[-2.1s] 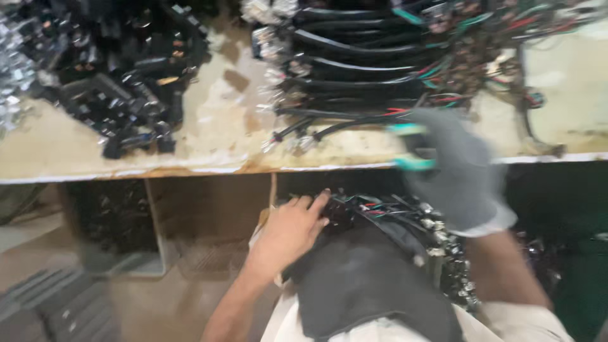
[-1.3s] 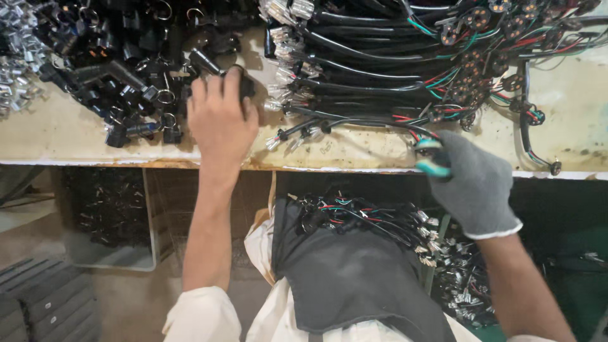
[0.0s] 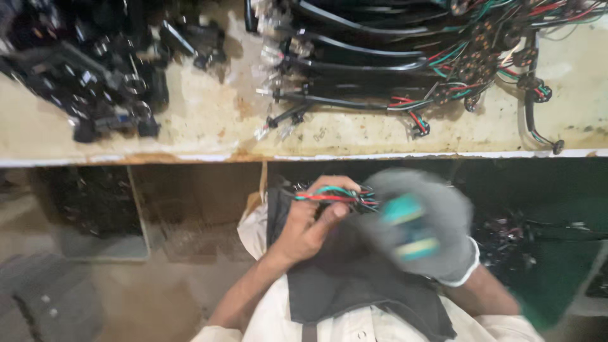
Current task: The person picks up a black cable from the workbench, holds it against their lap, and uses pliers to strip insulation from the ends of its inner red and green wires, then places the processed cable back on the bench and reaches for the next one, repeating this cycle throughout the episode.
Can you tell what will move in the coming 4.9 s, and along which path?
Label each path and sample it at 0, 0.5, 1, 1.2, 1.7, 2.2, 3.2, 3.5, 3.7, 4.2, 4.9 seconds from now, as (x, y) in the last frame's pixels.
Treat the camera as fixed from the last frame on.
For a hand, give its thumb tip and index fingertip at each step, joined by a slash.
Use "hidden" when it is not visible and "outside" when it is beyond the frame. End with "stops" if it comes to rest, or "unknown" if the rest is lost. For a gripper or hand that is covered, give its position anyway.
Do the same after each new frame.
teal-handled pliers: (409, 228) (476, 209) (471, 150) (428, 147) (382, 160) (474, 129) (504, 220) (468, 160) (403, 120) (362, 150) (383, 134)
black cable with coloured wires: (309, 197) (301, 181) (325, 184) (375, 203) hidden hidden hidden hidden hidden hidden hidden
black cable with coloured wires: (347, 105) (347, 105) (347, 105) (347, 105) (323, 111) (352, 103) (302, 181) (320, 186) (356, 210) hidden hidden
black cable with coloured wires: hidden hidden hidden hidden hidden hidden hidden hidden hidden (325, 103) (344, 96)
black ignition switch: (342, 202) (345, 199) (361, 228) hidden hidden hidden hidden hidden hidden hidden hidden
black ignition switch: hidden hidden hidden hidden hidden (244, 149) (347, 217) (366, 213) hidden hidden hidden
black ignition switch: hidden hidden hidden hidden hidden (199, 29) (199, 29) (199, 29) (199, 29) (220, 46) hidden
left hand: (342, 204)/(349, 188) (352, 209)/(354, 193) (375, 241)/(376, 213) (327, 216)/(351, 186) (154, 52)/(154, 23) (267, 154)/(255, 130) (356, 220)/(360, 196) (365, 228)/(371, 183) (325, 230)/(325, 207) (228, 59)/(213, 29) (286, 101)/(275, 79)
right hand: (376, 210)/(377, 174) (401, 201)/(415, 179) (438, 175)/(436, 170) (430, 133)/(429, 110) (379, 162)/(386, 144) (407, 147)/(417, 122) (448, 206)/(437, 215) (420, 165)/(425, 167) (419, 118)/(411, 102) (382, 150)/(383, 134) (381, 138)/(394, 119)

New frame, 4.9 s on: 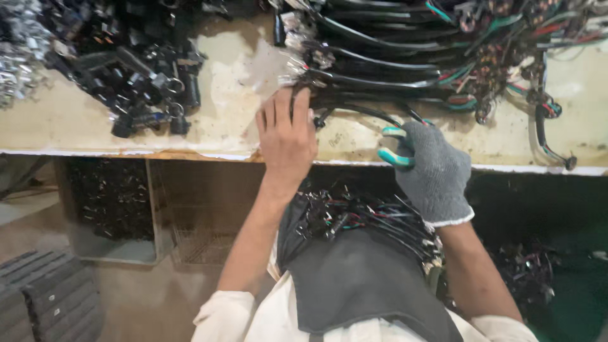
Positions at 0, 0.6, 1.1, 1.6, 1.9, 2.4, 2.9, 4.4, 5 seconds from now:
teal-handled pliers: (397, 147) (365, 206) (372, 172) (479, 173) (430, 158) (381, 242) (501, 213) (499, 135) (428, 180)
black cable with coloured wires: (361, 109) (360, 107) (360, 107) (360, 107) (357, 117) (346, 175) (333, 157) hidden hidden
black cable with coloured wires: hidden hidden hidden hidden hidden hidden hidden (404, 118) (371, 148)
black ignition switch: hidden hidden hidden hidden hidden (347, 206) (354, 221) hidden hidden
black ignition switch: hidden hidden hidden hidden hidden hidden hidden (275, 118) (363, 200)
left hand: (308, 112)/(298, 91) (304, 100)/(290, 89) (295, 142)/(291, 132) (329, 173)/(341, 148) (302, 187)/(322, 169) (356, 218)/(363, 193) (365, 232)/(361, 204) (258, 121)/(263, 80) (373, 202)/(375, 182)
right hand: (395, 152)/(408, 134) (340, 203)/(347, 181) (336, 174)/(341, 176) (444, 158)/(462, 148) (421, 147)/(427, 139) (369, 221)/(372, 207) (453, 211)/(438, 221) (426, 154)/(434, 149) (390, 187)/(394, 181)

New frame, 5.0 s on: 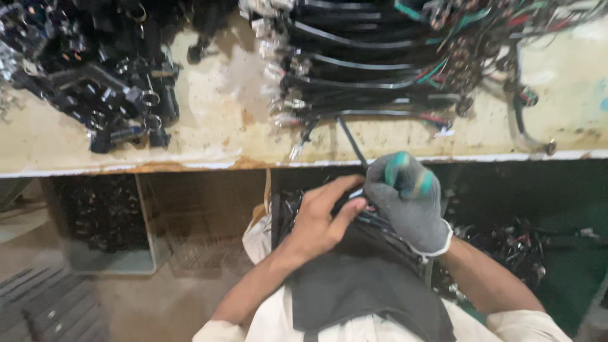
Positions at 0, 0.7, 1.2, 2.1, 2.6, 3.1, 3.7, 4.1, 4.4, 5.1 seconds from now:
teal-handled pliers: (410, 176) (463, 153) (411, 31) (391, 129) (409, 196) (396, 193) (470, 132) (398, 144) (389, 155) (379, 146)
black cable with coloured wires: (353, 147) (340, 152) (364, 212) hidden hidden hidden hidden hidden hidden hidden
black cable with coloured wires: hidden hidden hidden (347, 100) (350, 150) (304, 178) (341, 199) hidden hidden hidden
black cable with coloured wires: hidden hidden hidden hidden hidden hidden hidden (336, 105) (333, 111) (327, 114)
black ignition switch: (350, 199) (338, 209) hidden hidden hidden hidden hidden hidden hidden hidden
black ignition switch: hidden hidden hidden (303, 156) (364, 173) (349, 192) hidden hidden hidden hidden
left hand: (359, 201)/(360, 181) (345, 223)/(368, 188) (335, 212)/(336, 188) (309, 161)/(313, 139) (372, 172)/(384, 166) (359, 190)/(359, 178) (376, 219)/(380, 189) (162, 110)/(82, 90) (235, 109)/(200, 84) (225, 102)/(206, 94)
right hand: (375, 185)/(378, 179) (392, 145)/(405, 152) (429, 42)/(434, 9) (394, 133)/(396, 114) (385, 164)/(389, 153) (382, 180)/(380, 173) (427, 143)/(430, 128) (404, 144)/(406, 125) (395, 154)/(399, 132) (376, 153)/(381, 128)

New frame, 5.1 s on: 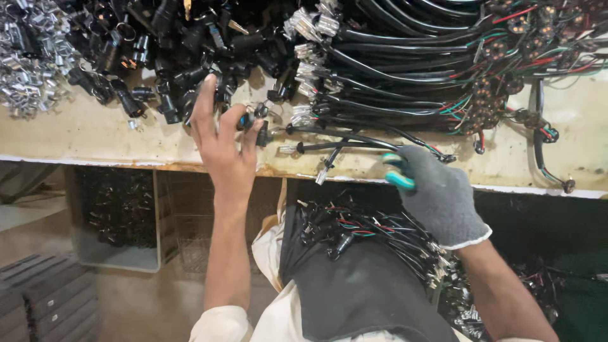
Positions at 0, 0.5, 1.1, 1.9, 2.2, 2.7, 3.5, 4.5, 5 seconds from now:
teal-handled pliers: (399, 171) (412, 168) (440, 242) (414, 187) (392, 179) (479, 205) (480, 223) (498, 205) (454, 170)
black cable with coloured wires: (351, 136) (356, 135) (336, 156) hidden hidden hidden hidden hidden hidden
black cable with coloured wires: (351, 145) (351, 145) (351, 145) (368, 144) (359, 138) (351, 161) (348, 156) (340, 164) hidden
black ignition switch: (245, 122) (361, 216) (359, 219) hidden hidden hidden hidden hidden hidden
black ignition switch: (262, 135) (262, 135) (262, 135) (262, 135) (262, 137) (341, 204) (360, 215) (366, 230) hidden
left hand: (260, 117)/(245, 108) (365, 237)/(374, 207) (371, 224)/(375, 208) (317, 175)/(311, 158) (272, 140)/(257, 123) (351, 224)/(346, 184) (374, 223)/(373, 202) (376, 235)/(376, 217) (263, 150)/(234, 128)
right hand: (395, 177)/(402, 153) (409, 169)/(419, 152) (395, 226)/(392, 224) (425, 185)/(426, 163) (412, 179)/(415, 165) (428, 218)/(440, 205) (422, 217)/(423, 206) (451, 219)/(451, 222) (458, 179)/(468, 149)

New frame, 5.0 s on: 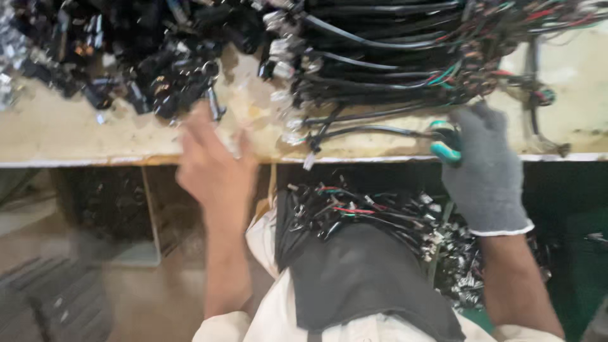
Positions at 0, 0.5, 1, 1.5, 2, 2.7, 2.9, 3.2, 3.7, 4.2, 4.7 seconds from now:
teal-handled pliers: (445, 141) (407, 154) (368, 244) (512, 216) (451, 122) (445, 92) (507, 113) (420, 96) (405, 142) (441, 162) (411, 212)
black cable with coloured wires: (375, 129) (362, 130) (318, 150) (316, 150) (327, 163) (302, 130) (296, 166) (439, 259) (372, 204) hidden hidden
black cable with coloured wires: hidden hidden hidden hidden hidden hidden hidden hidden (361, 103) (362, 117) (320, 164)
black ignition switch: (215, 105) (279, 128) (347, 199) (359, 211) (346, 195) (330, 176) (330, 187) (329, 203) (328, 233) hidden hidden
black ignition switch: hidden (229, 85) (229, 85) (229, 85) (229, 85) (229, 85) (229, 85) (229, 85) (229, 85) (329, 186) (358, 197)
left hand: (242, 134)/(208, 113) (278, 138)/(277, 101) (363, 198)/(376, 176) (367, 220)/(372, 194) (326, 220)/(349, 189) (345, 163)/(341, 161) (320, 211)/(303, 213) (393, 273)/(399, 269) (278, 123)/(249, 98) (344, 196)/(348, 172) (372, 208)/(373, 182)
right hand: (449, 150)/(458, 117) (414, 165)/(422, 145) (365, 226)/(366, 218) (451, 203)/(450, 199) (462, 100)/(458, 67) (422, 105)/(432, 100) (464, 97)/(484, 92) (431, 93)/(424, 77) (410, 147)/(418, 126) (398, 174)/(395, 159) (383, 200)/(382, 179)

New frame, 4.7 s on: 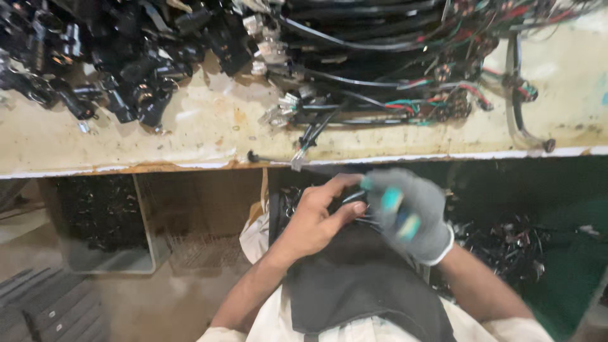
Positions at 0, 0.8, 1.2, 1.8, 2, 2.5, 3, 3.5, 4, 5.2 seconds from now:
teal-handled pliers: (401, 213) (513, 200) (460, 128) (382, 150) (391, 152) (376, 153) (367, 223) (479, 194) (435, 83) (446, 165)
black cable with coloured wires: (309, 167) (317, 160) (338, 189) hidden hidden hidden hidden hidden hidden hidden
black cable with coloured wires: hidden hidden hidden (334, 109) (337, 111) (339, 119) (297, 160) (289, 178) (380, 221) hidden
black ignition switch: (348, 199) (351, 205) (375, 239) hidden hidden hidden hidden hidden hidden hidden
black ignition switch: hidden hidden hidden (212, 40) (179, 89) (352, 200) (331, 195) (339, 203) hidden hidden
black ignition switch: hidden hidden hidden hidden hidden (216, 81) (216, 81) (216, 81) (216, 81) (319, 200)
left hand: (362, 210)/(363, 184) (363, 216)/(365, 192) (386, 249)/(381, 200) (226, 58)/(222, 32) (200, 94)/(180, 82) (357, 212)/(364, 186) (351, 197)/(355, 178) (345, 213)/(348, 192) (338, 226)/(343, 192) (341, 213)/(334, 168)
right hand: (373, 202)/(371, 180) (442, 194)/(433, 200) (451, 165)/(444, 174) (383, 152)/(396, 138) (388, 162)/(401, 135) (384, 162)/(393, 146) (365, 207)/(357, 189) (436, 198)/(427, 205) (424, 74)/(441, 63) (400, 192)/(416, 187)

